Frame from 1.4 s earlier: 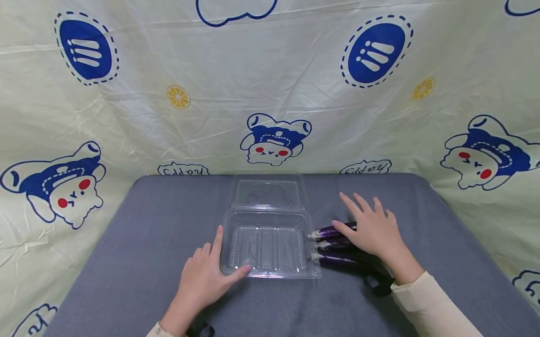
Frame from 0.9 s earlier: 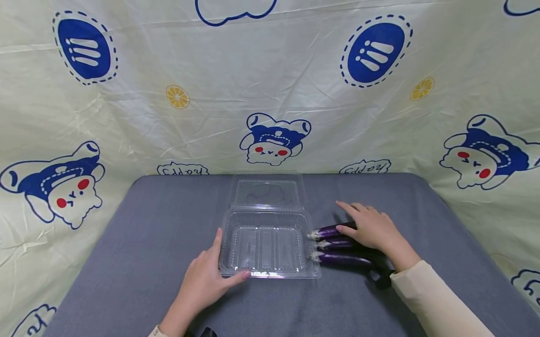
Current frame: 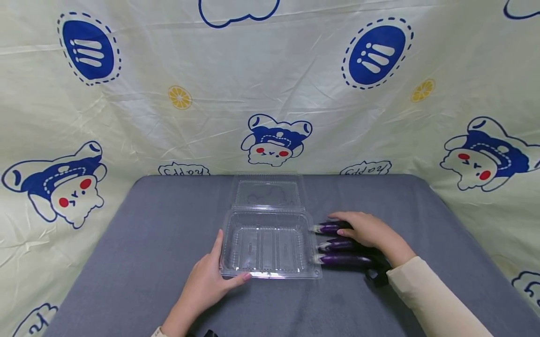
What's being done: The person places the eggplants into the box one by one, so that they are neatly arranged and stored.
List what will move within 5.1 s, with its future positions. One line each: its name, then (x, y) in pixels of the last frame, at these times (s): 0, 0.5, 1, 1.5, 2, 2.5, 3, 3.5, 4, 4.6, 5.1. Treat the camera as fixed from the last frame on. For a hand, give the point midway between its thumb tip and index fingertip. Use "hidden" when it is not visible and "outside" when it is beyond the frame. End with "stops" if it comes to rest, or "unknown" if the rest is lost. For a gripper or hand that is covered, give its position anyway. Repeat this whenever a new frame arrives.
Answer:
purple eggplant: (344, 227) (345, 221) (347, 206) (330, 200) (306, 203) (286, 216) (279, 223) (277, 230) (272, 233) (268, 236) (268, 235)
purple eggplant: (350, 260) (350, 269) (348, 269) (348, 269) (348, 269) (348, 269) (348, 269) (348, 269) (348, 269) (348, 269) (353, 279)
right hand: (342, 222) (344, 217) (345, 203) (332, 198) (304, 203) (284, 215) (277, 223) (272, 230) (270, 232) (268, 235) (274, 232)

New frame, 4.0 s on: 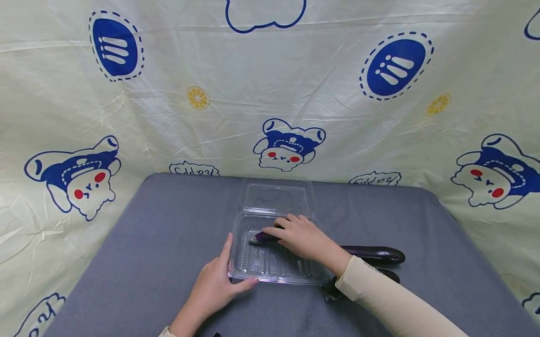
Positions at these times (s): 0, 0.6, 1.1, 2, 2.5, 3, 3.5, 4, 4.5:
purple eggplant: (367, 253) (367, 253) (367, 253) (366, 253) (365, 255) (364, 253) (363, 247) (361, 237) (355, 226)
purple eggplant: (359, 280) (359, 280) (364, 289) (398, 329) hidden hidden hidden hidden hidden
right hand: (280, 236) (277, 239) (283, 236) (350, 240) (354, 249) (355, 245) (356, 239) (354, 229) (348, 221)

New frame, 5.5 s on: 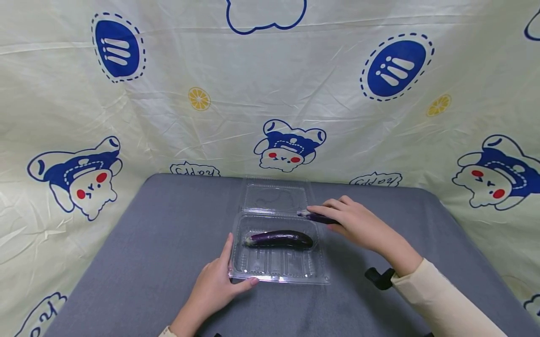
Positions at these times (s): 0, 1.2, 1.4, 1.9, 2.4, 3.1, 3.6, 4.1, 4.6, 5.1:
purple eggplant: (332, 220) (306, 225) (301, 229) (292, 238) (287, 244) (283, 248) (280, 251) (281, 255) (278, 251) (278, 251)
right hand: (326, 216) (298, 224) (294, 227) (286, 235) (284, 241) (277, 248) (273, 253) (273, 257) (289, 248) (327, 248)

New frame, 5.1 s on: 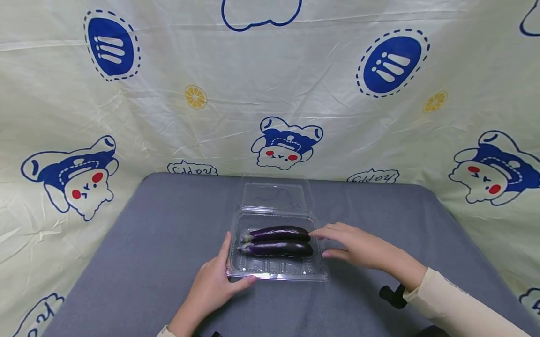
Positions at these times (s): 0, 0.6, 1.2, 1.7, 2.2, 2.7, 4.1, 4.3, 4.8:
purple eggplant: (429, 333) (429, 333) (429, 333) (429, 333) outside outside (400, 319) (398, 310) (391, 283)
right hand: (325, 245) (360, 278) (393, 323) (397, 334) (407, 333) outside (401, 319) (395, 309) (383, 277)

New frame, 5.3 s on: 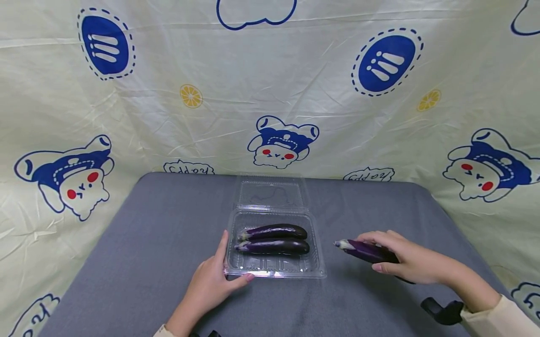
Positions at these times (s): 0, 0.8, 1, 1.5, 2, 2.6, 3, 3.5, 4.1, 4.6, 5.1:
purple eggplant: (375, 256) (346, 233) (336, 231) (315, 230) (298, 231) (286, 241) (282, 248) (279, 254) (276, 258) stops
right hand: (370, 250) (340, 230) (332, 229) (312, 229) (296, 231) (283, 240) (278, 248) (274, 254) (270, 260) stops

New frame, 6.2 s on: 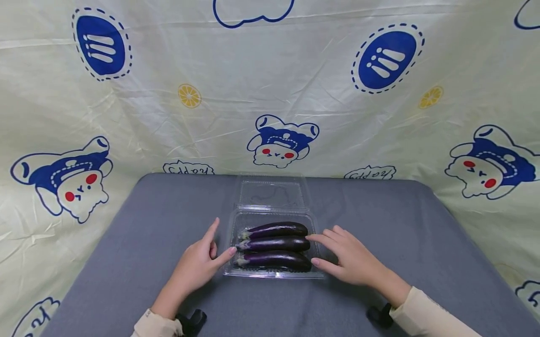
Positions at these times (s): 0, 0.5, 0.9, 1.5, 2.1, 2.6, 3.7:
clear plastic clamshell box: (273, 230) (273, 230) (273, 230) (273, 230) (273, 224) (275, 216) (275, 216)
left hand: (238, 232) (235, 212) (241, 201) (245, 197) (245, 192) (245, 179) (244, 155)
right hand: (317, 247) (330, 220) (322, 206) (317, 195) (318, 189) (321, 181) (328, 156)

